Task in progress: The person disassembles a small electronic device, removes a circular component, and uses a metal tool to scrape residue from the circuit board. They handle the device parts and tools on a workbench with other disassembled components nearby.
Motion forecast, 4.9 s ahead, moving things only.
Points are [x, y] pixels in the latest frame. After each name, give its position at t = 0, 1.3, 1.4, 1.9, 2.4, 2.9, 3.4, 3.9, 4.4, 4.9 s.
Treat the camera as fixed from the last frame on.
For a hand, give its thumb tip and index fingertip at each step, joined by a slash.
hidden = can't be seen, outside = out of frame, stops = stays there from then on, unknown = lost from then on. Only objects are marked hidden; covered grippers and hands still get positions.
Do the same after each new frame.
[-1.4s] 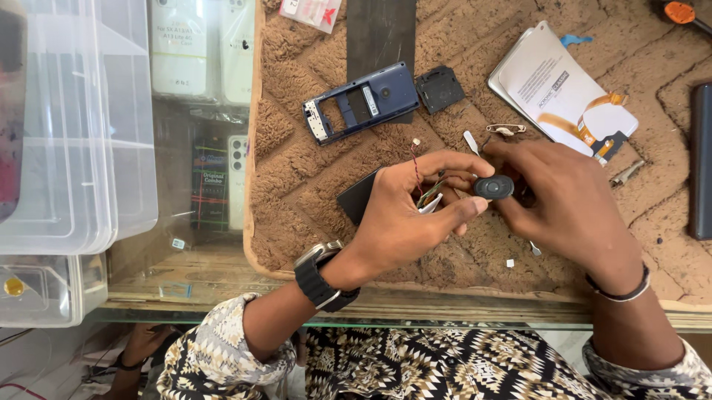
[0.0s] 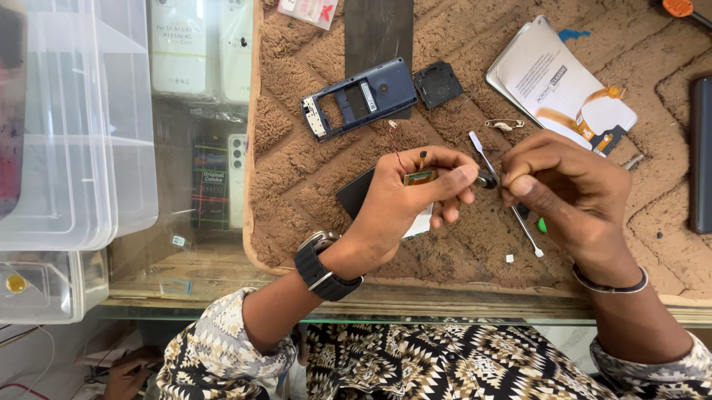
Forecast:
green circuit board with white-backed display: [418, 202] [412, 187] [413, 189] [422, 198] [453, 198] [463, 211] [433, 196] [431, 210] [430, 214] [451, 204]
small round black speaker: [485, 179] [446, 113] [446, 119] [449, 129] [451, 138] [466, 149] [448, 153] stops
long metal scraper tool: [506, 194] [516, 209] [513, 198] [653, 203] [621, 142] [603, 220] [556, 239] [549, 246] [542, 238] [550, 236]
left hand: [466, 172]/[476, 171] [377, 125]/[447, 113] [376, 122]/[450, 112] [413, 130]/[473, 135] [472, 214]/[467, 140] [457, 215]/[470, 159] [460, 238]/[452, 158] [433, 217]/[437, 160] [429, 222]/[439, 166] [436, 217]/[437, 169]
right hand: [518, 181]/[509, 176] [510, 213]/[510, 125] [512, 202]/[517, 124] [630, 196]/[582, 179] [601, 132]/[563, 151] [579, 215]/[550, 188] [496, 221]/[489, 199] [489, 222]/[486, 203] [478, 221]/[477, 200] [489, 214]/[485, 201]

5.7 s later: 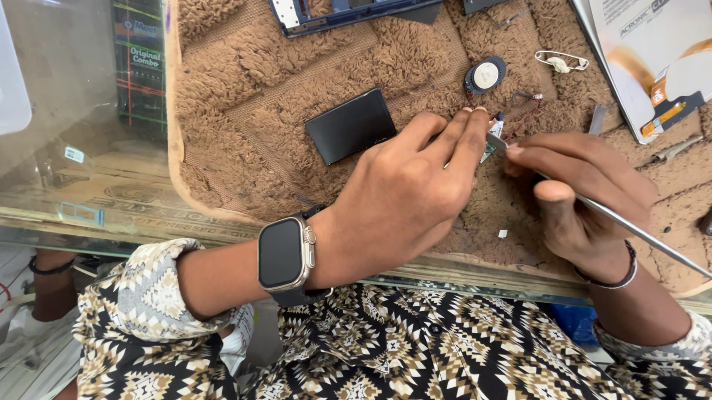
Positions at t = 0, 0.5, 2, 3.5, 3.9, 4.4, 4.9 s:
green circuit board with white-backed display: [486, 151] [488, 149] [438, 147] hidden hidden hidden hidden
long metal scraper tool: [606, 211] [606, 204] [526, 270] [503, 303] [494, 288] [492, 291] [488, 291]
left hand: [442, 176]/[476, 108] [448, 173]/[479, 108] [432, 176]/[452, 134] [425, 171]/[422, 142] [422, 175]/[422, 141] [429, 167]/[430, 133] [427, 172]/[427, 135]
right hand: [540, 185]/[527, 152] [553, 188]/[526, 150] [465, 215]/[470, 211] [463, 234]/[456, 219] [461, 219]/[455, 217] [458, 219]/[450, 216] [457, 217]/[449, 214]

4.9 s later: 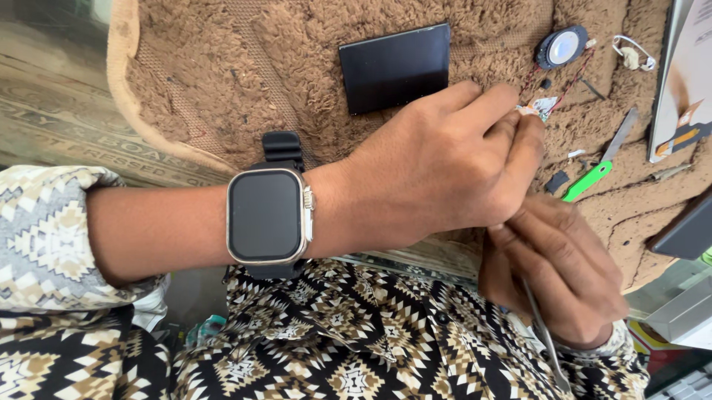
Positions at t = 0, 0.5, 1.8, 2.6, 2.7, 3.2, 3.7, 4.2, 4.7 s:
green circuit board with white-backed display: hidden hidden hidden [569, 166] [574, 177] [617, 161] [657, 163] outside [561, 154]
small round black speaker: [562, 48] [562, 48] [562, 48] [562, 48] [562, 48] [562, 48] [636, 44] [703, 7] [575, 52]
long metal scraper tool: [533, 306] [546, 300] [542, 299] [603, 292] [654, 283] outside [703, 261] [698, 258] [706, 259]
left hand: [494, 157]/[519, 112] [497, 160]/[515, 121] [502, 160]/[530, 115] [534, 212]/[597, 121] [541, 227]/[677, 114] [565, 179]/outside [631, 190]/outside [693, 188]/outside [535, 196]/[565, 139]
right hand: [502, 215]/[501, 211] [512, 216]/[512, 216] [515, 213]/[517, 210] [563, 210]/[577, 212] [620, 203]/[637, 210] [698, 150]/outside [678, 172]/[704, 161] [690, 186]/outside [664, 188]/[693, 166]

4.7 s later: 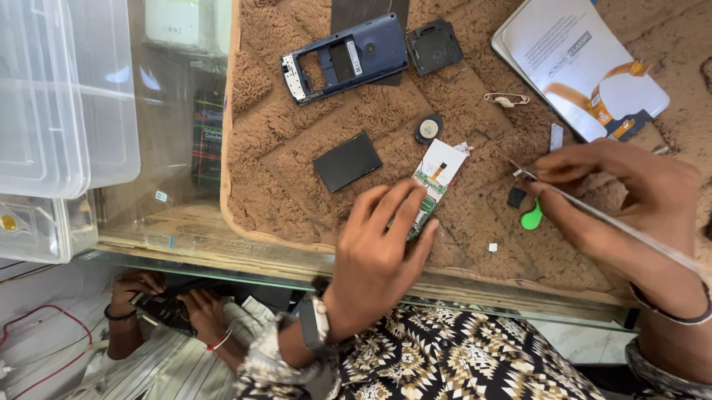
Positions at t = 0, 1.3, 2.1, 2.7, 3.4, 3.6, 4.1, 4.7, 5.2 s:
green circuit board with white-backed display: [429, 189] [399, 205] stops
small round black speaker: [428, 129] [411, 135] stops
long metal scraper tool: [612, 222] [476, 289] [456, 296] [455, 288] stops
left hand: [438, 219]/[422, 180] [402, 255]/[365, 219] [397, 250]/[374, 228] [400, 250]/[378, 228] [384, 297]/[270, 282] [412, 256]/[361, 220] [406, 252]/[380, 223] [401, 252]/[382, 228] [399, 251]/[381, 229]
right hand: [543, 180]/[545, 159] [432, 251]/[426, 252] [424, 248]/[414, 246] [422, 242]/[416, 245] [428, 245]/[425, 247] [425, 246]/[421, 247] [414, 239]/[416, 245] [423, 249]/[423, 249] [423, 249]/[423, 249]

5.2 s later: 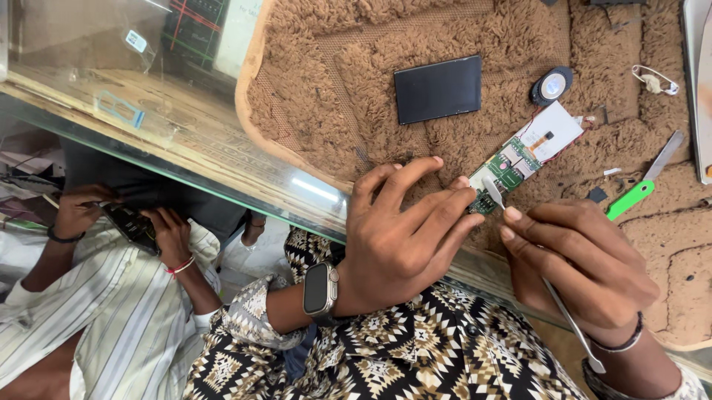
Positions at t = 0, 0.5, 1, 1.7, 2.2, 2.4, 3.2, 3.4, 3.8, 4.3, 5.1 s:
green circuit board with white-backed display: [512, 164] [508, 162] [502, 165] [499, 161] [498, 163] [496, 164] [498, 167] [500, 167] stops
long metal scraper tool: [543, 278] [533, 283] [522, 289] [537, 280] [530, 273] [531, 275] [530, 273] [533, 274] [535, 274] [534, 278] [524, 269]
left hand: [478, 219]/[472, 186] [474, 218]/[471, 181] [472, 220]/[458, 161] [466, 218]/[463, 164] [464, 220]/[468, 169] stops
right hand: [506, 226]/[512, 226] [501, 239]/[507, 229] [494, 242]/[494, 229] [500, 234]/[502, 232] [493, 225]/[497, 227] [490, 228]/[497, 230] [490, 222]/[497, 228] [490, 225]/[500, 230] [489, 225]/[500, 229] [493, 230]/[501, 228] [494, 226]/[498, 223]

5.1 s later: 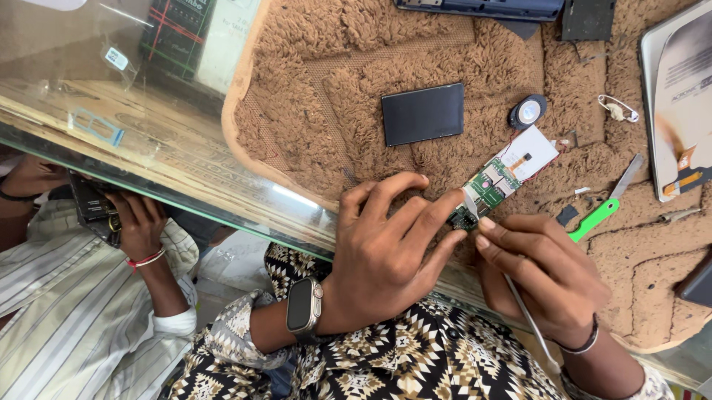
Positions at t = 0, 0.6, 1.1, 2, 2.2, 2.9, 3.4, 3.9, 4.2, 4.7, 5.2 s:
long metal scraper tool: [511, 284] [518, 294] [523, 292] [516, 275] [515, 277] [531, 294] [522, 294] stops

